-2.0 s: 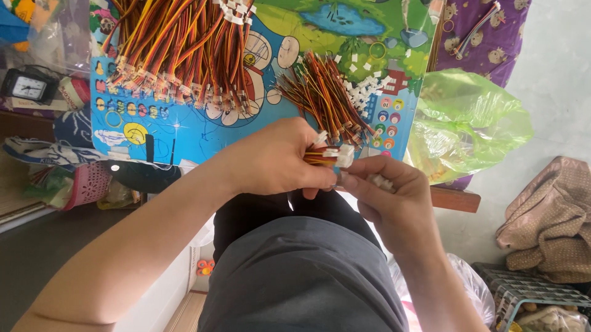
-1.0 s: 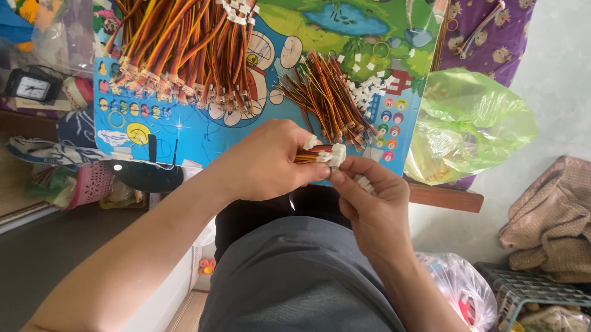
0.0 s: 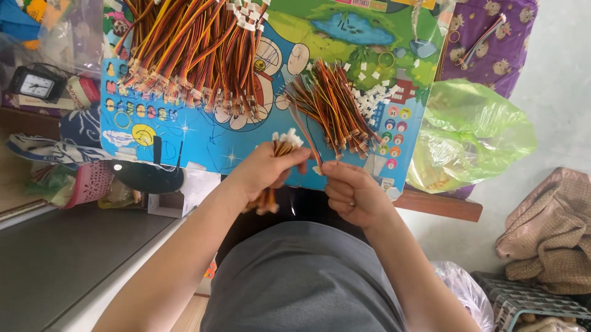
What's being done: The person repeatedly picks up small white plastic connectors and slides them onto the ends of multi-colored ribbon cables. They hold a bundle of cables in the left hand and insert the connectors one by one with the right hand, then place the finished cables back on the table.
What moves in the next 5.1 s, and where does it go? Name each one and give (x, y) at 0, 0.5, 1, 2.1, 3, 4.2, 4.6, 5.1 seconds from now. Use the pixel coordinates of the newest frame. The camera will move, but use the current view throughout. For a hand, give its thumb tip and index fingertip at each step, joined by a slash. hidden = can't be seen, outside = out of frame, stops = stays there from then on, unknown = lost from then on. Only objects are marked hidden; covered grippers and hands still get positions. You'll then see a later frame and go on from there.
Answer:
bundle of ribbon cables with white connectors: (280, 157) (301, 160) (278, 113) (303, 149) (315, 164) (318, 157) (326, 165) (333, 166)
handful of small white connectors: hidden hidden hidden (374, 178) (384, 187) (388, 188) (384, 186) (382, 183)
red, yellow and black ribbon cable: (306, 135) (334, 137) (318, 150) hidden hidden (292, 191) hidden hidden
left hand: (310, 152)/(306, 170) (349, 168)/(337, 163) (326, 101)/(328, 114) (347, 161)/(334, 180) (351, 197)/(337, 204) (343, 198)/(333, 203) (339, 191)/(330, 201) (344, 177)/(328, 191)
right hand: (325, 169)/(326, 170) (332, 174)/(323, 175) (338, 194)/(328, 193) (373, 144)/(354, 143) (353, 185)/(346, 171) (350, 190)/(351, 177) (352, 192)/(353, 180) (350, 181)/(354, 176)

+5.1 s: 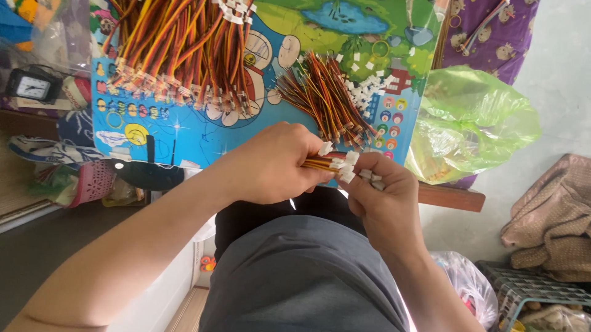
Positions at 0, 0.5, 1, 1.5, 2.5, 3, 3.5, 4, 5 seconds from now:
bundle of ribbon cables with white connectors: (319, 163) (314, 163) (311, 155) (293, 139) (294, 114) (311, 151) (305, 146) (306, 148) (311, 158)
handful of small white connectors: (372, 179) (369, 180) (363, 180) hidden hidden hidden (376, 174) (378, 182) (384, 183)
red, yellow and black ribbon cable: hidden hidden hidden (354, 113) (332, 128) (295, 205) (278, 214) (257, 212) (248, 212)
left hand: (331, 173)/(315, 188) (325, 178)/(305, 188) (320, 167)/(303, 176) (316, 137)/(309, 156) (340, 111)/(328, 125) (359, 154)/(340, 174) (341, 155)/(336, 168) (329, 170)/(324, 179) (331, 193)/(324, 197)
right hand: (340, 177)/(344, 172) (338, 177)/(343, 171) (332, 172)/(335, 165) (375, 139)/(375, 133) (333, 187)/(329, 188) (370, 139)/(358, 140) (376, 140)/(356, 126) (367, 156)/(351, 142) (360, 181)/(354, 169)

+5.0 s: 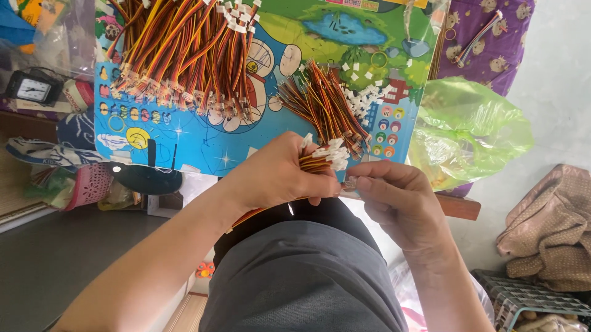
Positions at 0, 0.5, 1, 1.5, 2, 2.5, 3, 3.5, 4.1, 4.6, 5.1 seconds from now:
bundle of ribbon cables with white connectors: (312, 162) (322, 162) (321, 163) (315, 167) (311, 164) (290, 149) (315, 145) (295, 128) (311, 159) (284, 152) (299, 167)
handful of small white connectors: (383, 188) (386, 188) (376, 190) (373, 188) (363, 186) hidden hidden hidden hidden (357, 182) (362, 194)
red, yellow and black ribbon cable: hidden hidden hidden hidden hidden (348, 115) (352, 119) (337, 116) (296, 209) (252, 220) (253, 222)
left hand: (332, 197)/(325, 201) (326, 191)/(320, 196) (327, 188)/(310, 193) (324, 181)/(306, 191) (324, 178)/(309, 193) (316, 144)/(310, 164) (348, 149)/(330, 167) (342, 140)/(329, 145) (348, 171)/(336, 184) (327, 164)/(311, 182) (330, 201)/(321, 202)
right hand: (359, 186)/(353, 174) (353, 193)/(353, 183) (341, 189)/(348, 186) (341, 183)/(347, 177) (335, 180)/(338, 175) (365, 137)/(365, 133) (356, 158)/(348, 155) (332, 180)/(331, 180) (360, 146)/(353, 147) (355, 172)/(336, 146) (361, 168)/(345, 165)

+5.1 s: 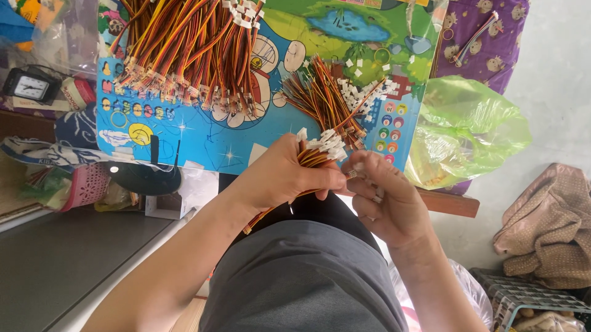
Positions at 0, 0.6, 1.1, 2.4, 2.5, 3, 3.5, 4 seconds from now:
bundle of ribbon cables with white connectors: (311, 157) (322, 156) (333, 155) (289, 119) (304, 123) (322, 126) (283, 98) (317, 145)
handful of small white connectors: (371, 185) (394, 180) (386, 179) hidden hidden hidden hidden hidden
red, yellow and black ribbon cable: (266, 212) (254, 209) (249, 197) hidden hidden hidden hidden hidden
red, yellow and black ribbon cable: (362, 103) (362, 103) (362, 103) (362, 103) (365, 100) (369, 106) (329, 123) (308, 193)
left hand: (342, 190)/(334, 192) (344, 196)/(332, 197) (340, 178)/(327, 183) (311, 120)/(305, 144) (331, 132)/(313, 142) (346, 136)/(343, 136) (329, 86)/(321, 98) (367, 159)/(347, 180)
right hand: (370, 160)/(354, 158) (362, 183)/(360, 169) (351, 182)/(357, 175) (338, 130)/(341, 135) (339, 125)/(341, 134) (343, 140)/(338, 149) (316, 185)/(311, 189) (368, 137)/(357, 143)

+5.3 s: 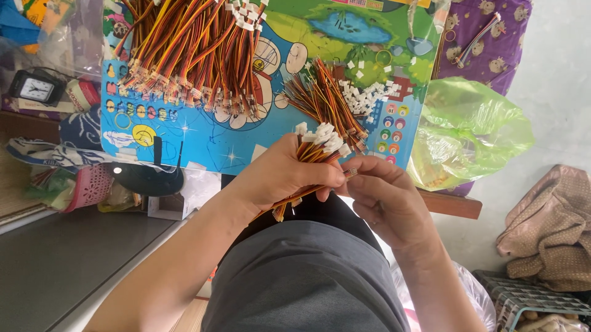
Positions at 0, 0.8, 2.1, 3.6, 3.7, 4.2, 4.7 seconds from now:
bundle of ribbon cables with white connectors: (313, 154) (320, 153) (336, 153) (291, 126) (293, 137) (314, 151) (313, 126)
red, yellow and black ribbon cable: hidden hidden hidden hidden hidden (345, 131) (337, 163)
left hand: (345, 186)/(340, 183) (344, 187)/(338, 190) (349, 169)/(332, 182) (324, 128)/(305, 152) (328, 146)/(310, 159) (351, 159)/(341, 163) (349, 119)/(337, 131)
right hand: (353, 185)/(349, 169) (364, 181)/(358, 165) (352, 172)/(357, 168) (336, 144)/(342, 148) (336, 145)/(340, 149) (344, 172)/(343, 178) (331, 217)/(330, 221)

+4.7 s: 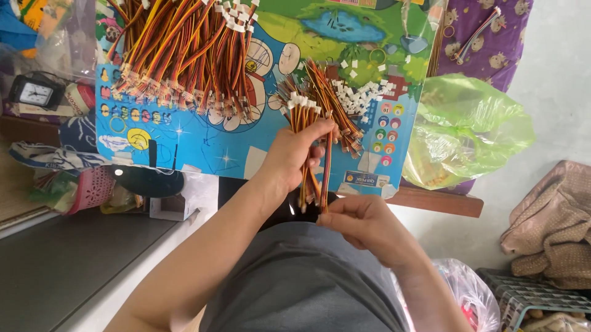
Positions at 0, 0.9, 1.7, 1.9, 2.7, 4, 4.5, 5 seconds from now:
bundle of ribbon cables with white connectors: (303, 127) (311, 159) (308, 168) (309, 170) (308, 164) (319, 172) (307, 165) (319, 165)
red, yellow and black ribbon cable: (328, 164) (312, 196) (293, 209) (292, 212) (282, 205) hidden (284, 203) (305, 199)
left hand: (338, 120)/(327, 132) (350, 178)/(340, 187) (338, 204)/(331, 201) (343, 209)/(335, 202) (329, 210)/(327, 201) (327, 194)/(303, 198) (327, 187)/(316, 200) (324, 181)/(306, 191)
right hand: (322, 219)/(322, 223) (362, 156)/(344, 161) (362, 165)/(351, 183) (345, 168)/(341, 179) (350, 198)/(343, 184) (337, 194)/(343, 192) (342, 187)/(344, 177) (339, 186)/(342, 179)

